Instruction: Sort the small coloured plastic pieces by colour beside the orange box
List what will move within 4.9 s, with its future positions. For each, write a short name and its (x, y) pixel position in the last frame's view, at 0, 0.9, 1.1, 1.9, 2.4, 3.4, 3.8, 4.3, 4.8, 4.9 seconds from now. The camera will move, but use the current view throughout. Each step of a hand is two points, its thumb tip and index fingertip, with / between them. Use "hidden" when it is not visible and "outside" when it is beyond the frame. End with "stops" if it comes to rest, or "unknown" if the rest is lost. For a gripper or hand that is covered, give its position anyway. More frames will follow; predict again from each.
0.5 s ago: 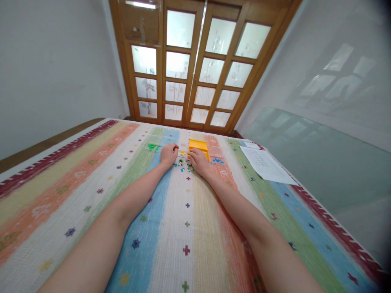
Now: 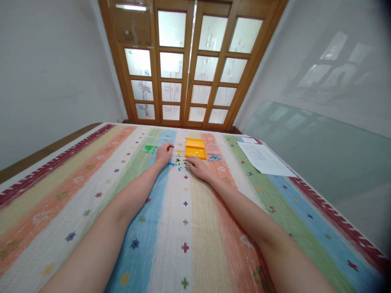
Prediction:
small brown plastic piece: hidden hidden hidden hidden hidden (177, 164) (176, 161) (174, 158) (172, 154) (169, 152)
left hand: (171, 149)/(174, 149) (176, 166)/(181, 165) (176, 167)/(180, 167) (177, 167)/(179, 167) (177, 166)/(179, 167) (176, 166)/(178, 167) (175, 163)/(177, 164) (172, 161)/(174, 161) (170, 157)/(173, 156) (168, 155)/(171, 153)
right hand: (187, 165)/(184, 163) (189, 164)/(184, 164) (188, 164)/(185, 165) (188, 164)/(184, 165) (187, 166)/(183, 164) (185, 171)/(183, 171) (185, 172)/(182, 172) (197, 159)/(198, 158) (203, 156)/(205, 155) (203, 156)/(205, 155)

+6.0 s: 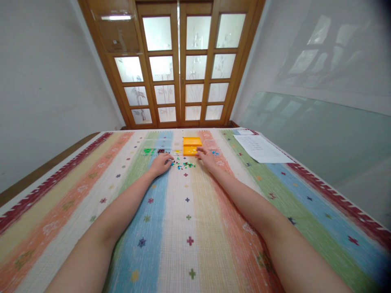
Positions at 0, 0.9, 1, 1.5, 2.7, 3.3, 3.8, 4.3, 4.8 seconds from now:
left hand: (171, 161)/(174, 161) (173, 164)/(178, 164) (175, 165)/(179, 164) (172, 161)/(176, 158) (167, 159)/(170, 157) (175, 164)/(179, 162) (179, 164)/(180, 160) (176, 163)/(178, 161) (176, 162)/(180, 161)
right hand: (198, 152)/(196, 149) (197, 153)/(194, 152) (197, 153)/(194, 153) (197, 155)/(194, 156) (196, 160)/(194, 161) (198, 154)/(195, 149) (196, 156)/(193, 153) stops

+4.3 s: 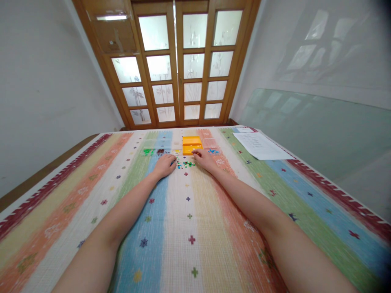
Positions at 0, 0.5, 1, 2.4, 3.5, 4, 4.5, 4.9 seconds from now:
small brown plastic piece: (176, 160) (177, 159) (163, 150) hidden hidden hidden hidden hidden
left hand: (176, 163)/(178, 161) (176, 162)/(180, 160) (163, 152)/(166, 150) (166, 155)/(168, 154) (177, 164)/(180, 165) (172, 159)/(175, 158) (168, 159)/(171, 155) (170, 161)/(173, 161)
right hand: (196, 155)/(192, 154) (195, 156)/(191, 155) (194, 158)/(191, 158) (181, 169)/(175, 166) (186, 162)/(182, 162) stops

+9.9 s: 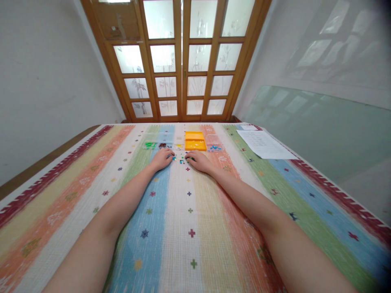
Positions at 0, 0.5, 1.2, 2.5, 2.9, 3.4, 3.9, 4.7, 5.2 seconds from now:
right hand: (188, 159)/(184, 160) (188, 159)/(184, 160) (188, 159)/(184, 160) (188, 159)/(184, 159) (194, 152)/(191, 154) stops

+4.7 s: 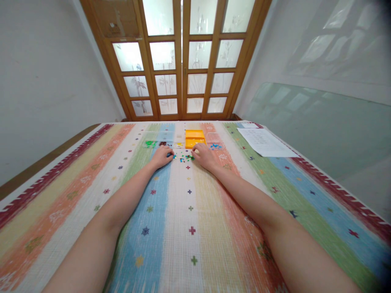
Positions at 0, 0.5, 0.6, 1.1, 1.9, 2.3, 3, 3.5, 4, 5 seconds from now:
small blue plastic piece: (173, 155) (174, 152) (174, 152) (186, 152) (216, 144) hidden hidden hidden hidden hidden
small green plastic piece: hidden hidden hidden hidden hidden (193, 160) (189, 161) (151, 142) hidden hidden
left hand: (173, 157)/(174, 157) (173, 154)/(175, 154) (174, 153)/(175, 153) (184, 154)/(184, 153) (188, 163)/(192, 158) (191, 166)/(195, 165) (188, 164)/(190, 166) (156, 143)/(158, 140) (171, 153)/(174, 151) (182, 153)/(183, 153)
right hand: (193, 152)/(193, 153) (193, 152)/(193, 153) (192, 152)/(192, 153) (188, 156)/(186, 155) (215, 141)/(215, 140) (206, 144)/(204, 143) (203, 145)/(201, 145) (203, 146)/(201, 145) (200, 147)/(198, 148) (191, 152)/(190, 153)

